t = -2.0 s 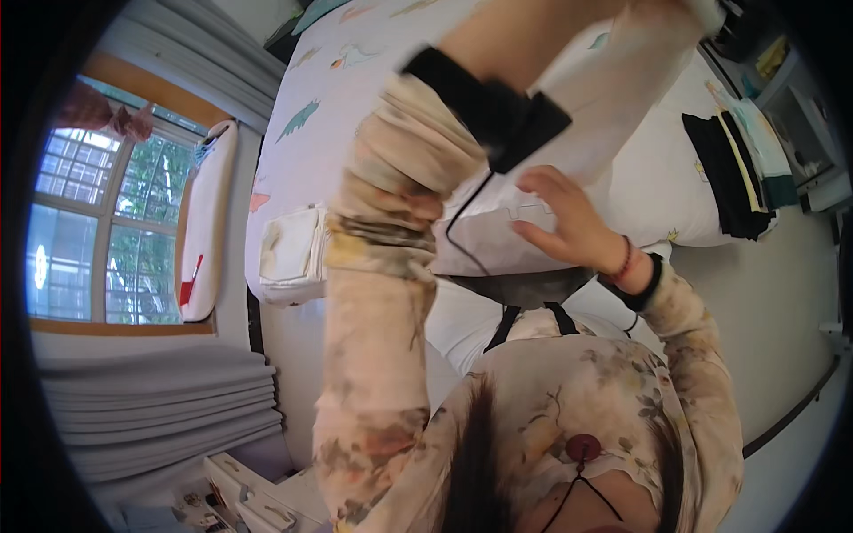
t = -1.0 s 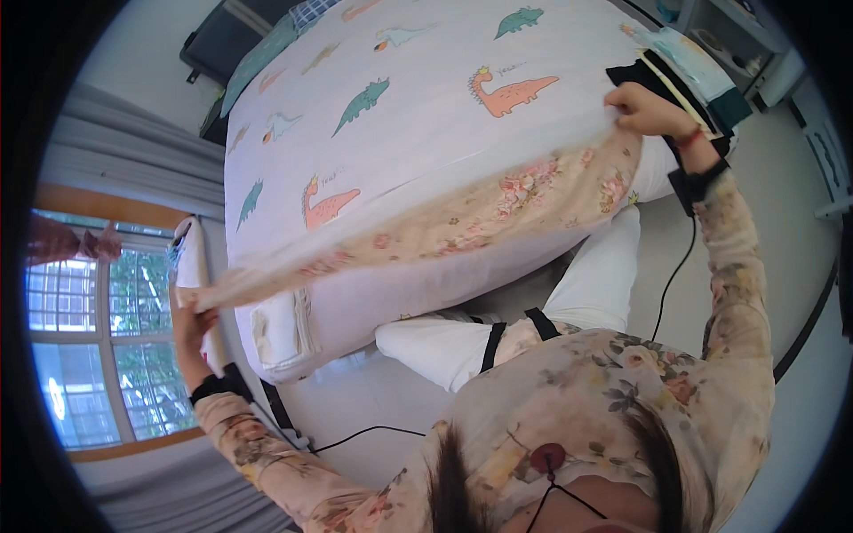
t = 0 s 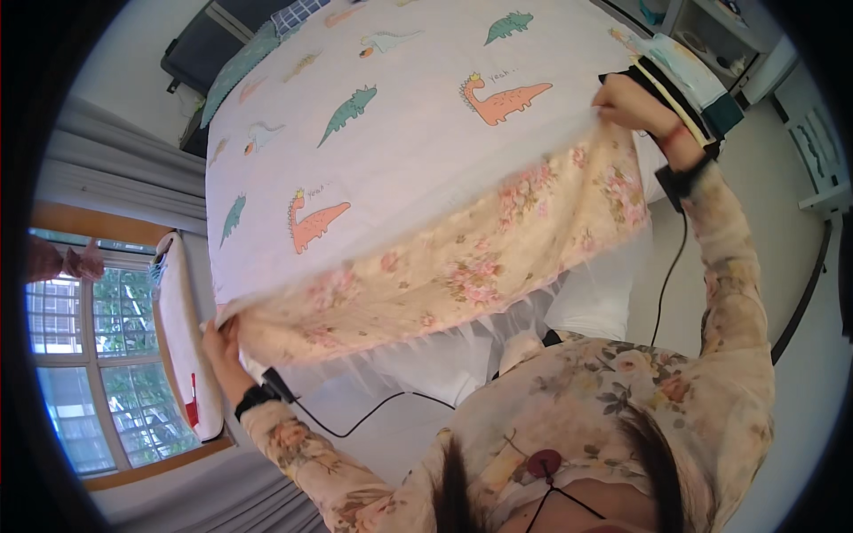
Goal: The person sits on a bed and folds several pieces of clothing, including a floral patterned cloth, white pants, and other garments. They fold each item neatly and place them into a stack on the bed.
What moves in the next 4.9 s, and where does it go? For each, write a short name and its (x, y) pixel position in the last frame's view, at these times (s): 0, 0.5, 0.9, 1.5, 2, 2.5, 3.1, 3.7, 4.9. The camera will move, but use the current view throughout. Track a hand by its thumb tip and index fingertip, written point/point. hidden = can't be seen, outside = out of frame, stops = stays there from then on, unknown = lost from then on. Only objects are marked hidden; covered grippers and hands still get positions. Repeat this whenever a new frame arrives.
floral cloth with sheer white backing: (440, 266) (381, 107) (437, 211) (455, 205) (458, 202) (460, 199) (446, 198) (423, 206) (440, 208)
left hand: (212, 316)/(221, 309) (201, 281)/(204, 271) (288, 308)/(290, 306) (421, 223)/(417, 214) (553, 176)/(549, 179) (548, 211)/(549, 216) (514, 140)/(515, 134) (486, 129)/(487, 126) (524, 176)/(513, 160)
right hand: (609, 110)/(599, 106) (607, 43)/(591, 26) (593, 168)/(580, 157) (579, 169)/(583, 165) (595, 194)/(591, 176) (585, 198)/(574, 183) (589, 193)/(586, 174) (573, 169)/(576, 175) (558, 165)/(554, 157)

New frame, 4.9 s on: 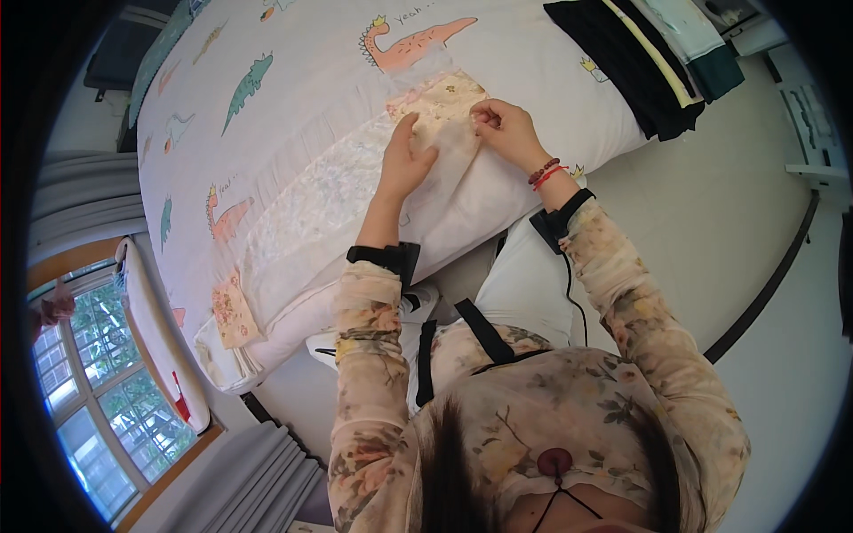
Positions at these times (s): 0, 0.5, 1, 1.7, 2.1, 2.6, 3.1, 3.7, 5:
floral cloth with sheer white backing: (333, 200) (339, 198) (340, 198) (310, 190) (302, 201) (337, 203) (335, 201) stops
left hand: (434, 143)/(420, 122) (468, 127)/(469, 114) (470, 132)/(474, 128) (388, 73)/(398, 70) (376, 73)/(368, 75) (446, 173)/(440, 163) (455, 181)/(451, 173) (443, 127)/(448, 122) (472, 184)/(475, 160)
right hand: (478, 124)/(474, 113) (492, 131)/(491, 121) (478, 133)/(482, 135) (512, 155)/(513, 148) (509, 154)/(511, 148) (508, 149)/(507, 142) (506, 158)/(507, 145) (503, 144)/(514, 144) (488, 148)/(487, 126)

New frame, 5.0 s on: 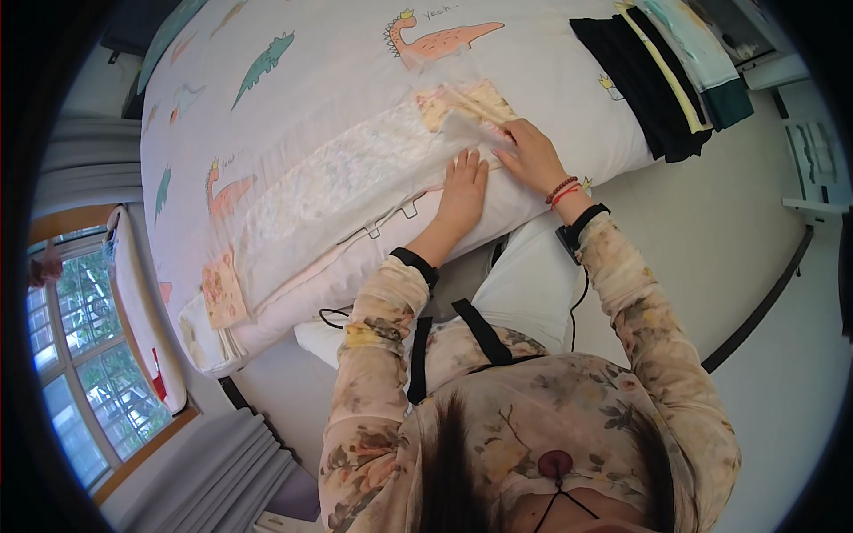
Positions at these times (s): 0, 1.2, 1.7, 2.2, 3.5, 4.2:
left hand: (480, 185)/(485, 161) (478, 186)/(487, 162) (475, 169)/(464, 152) (463, 131)/(440, 121) (480, 168)/(471, 137) (502, 139)/(506, 118)
right hand: (501, 151)/(503, 130) (504, 121)/(499, 121) (505, 169)/(478, 137) (526, 156)/(530, 128) (515, 135)/(512, 128) (519, 128)/(513, 121)

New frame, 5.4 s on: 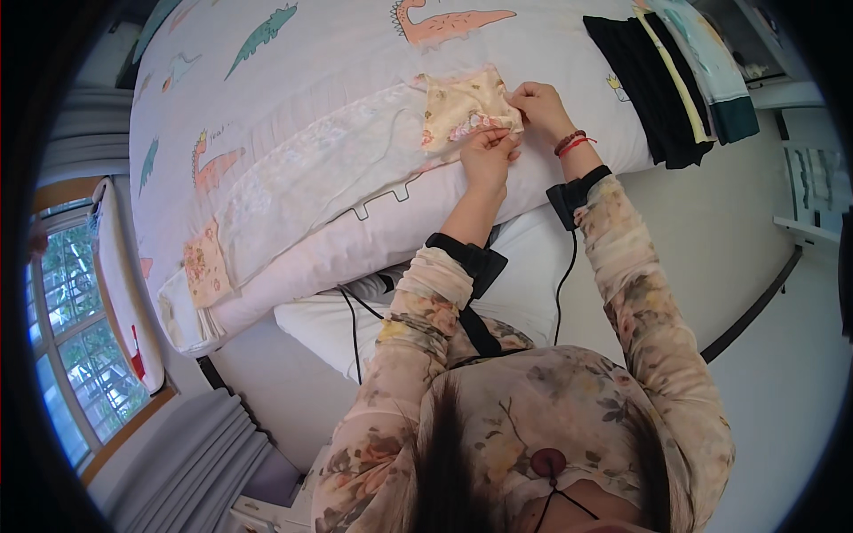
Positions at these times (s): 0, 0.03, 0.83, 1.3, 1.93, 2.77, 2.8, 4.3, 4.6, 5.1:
floral cloth with sheer white backing: (331, 160) (330, 161) (334, 157) (335, 156) (330, 162) (329, 158) (325, 161) (328, 136) (314, 146) (332, 159)
left hand: (513, 135)/(509, 131) (513, 135)/(509, 132) (516, 143)/(513, 134) (452, 153)/(460, 133) (456, 170)/(463, 160) (412, 100)/(406, 95) (400, 88)/(393, 88) (464, 104)/(462, 75) (453, 90)/(457, 64) (437, 160)/(429, 140)
right hand: (505, 96)/(508, 105) (504, 94)/(508, 103) (530, 140)/(532, 121) (522, 132)/(524, 121) (528, 128)/(521, 120) (480, 177)/(470, 146) (478, 178)/(467, 148) (469, 182)/(454, 161) (472, 180)/(456, 159) (478, 177)/(476, 139)

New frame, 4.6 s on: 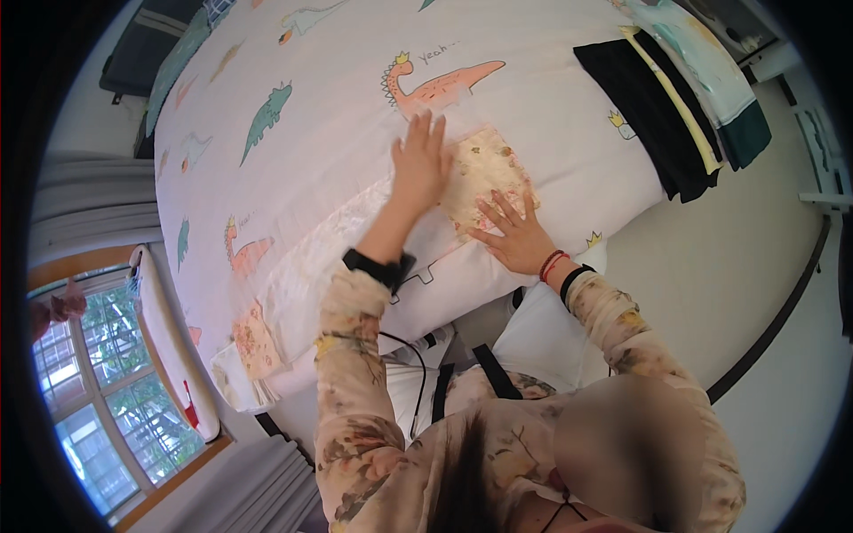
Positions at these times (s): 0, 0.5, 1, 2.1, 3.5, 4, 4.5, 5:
floral cloth with sheer white backing: (336, 240) (355, 247) (346, 249) (411, 233) (367, 253) (360, 255) (365, 261) (374, 252)
left hand: (456, 164)/(455, 134) (453, 237)/(443, 218) (461, 224)/(450, 216) (361, 323)/(352, 320) (303, 352)/(280, 344) (305, 341)/(281, 343) (317, 320)/(293, 310) (306, 334)/(285, 339)
right hand: (490, 247)/(472, 231) (495, 244)/(488, 208) (511, 213)/(506, 180) (604, 139)/(590, 100) (316, 302)/(314, 289) (304, 301)/(292, 297) (303, 319)/(291, 322) (317, 308)/(311, 308)

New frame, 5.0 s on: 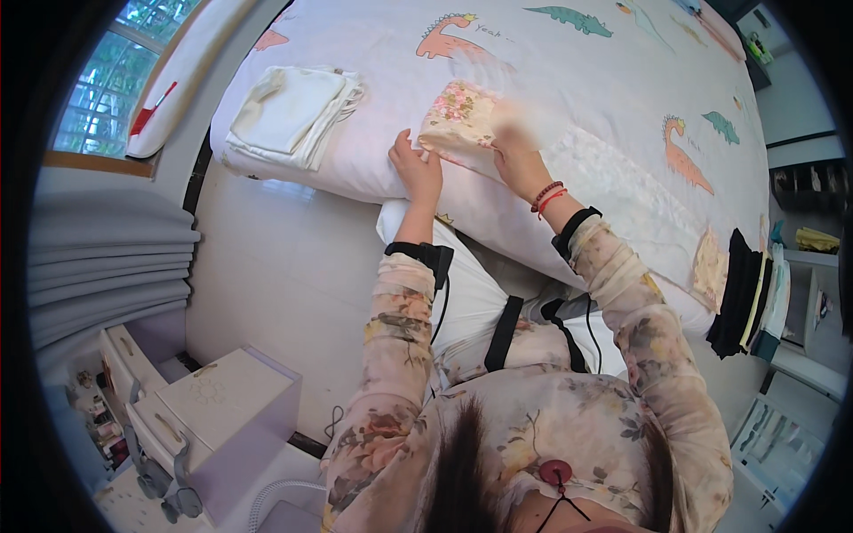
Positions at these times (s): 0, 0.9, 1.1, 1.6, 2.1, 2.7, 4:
left hand: (430, 153)/(407, 132) (418, 144)/(410, 134) (414, 146)/(409, 136) (472, 171)/(477, 163) (474, 173)/(479, 166) (478, 173)/(483, 165) (401, 150)/(391, 140)
right hand: (499, 151)/(492, 144) (499, 171)/(493, 160) (499, 171)/(493, 162) (509, 173)/(509, 160) (540, 155)/(546, 138) (531, 147)/(536, 136) (490, 208)/(484, 184)

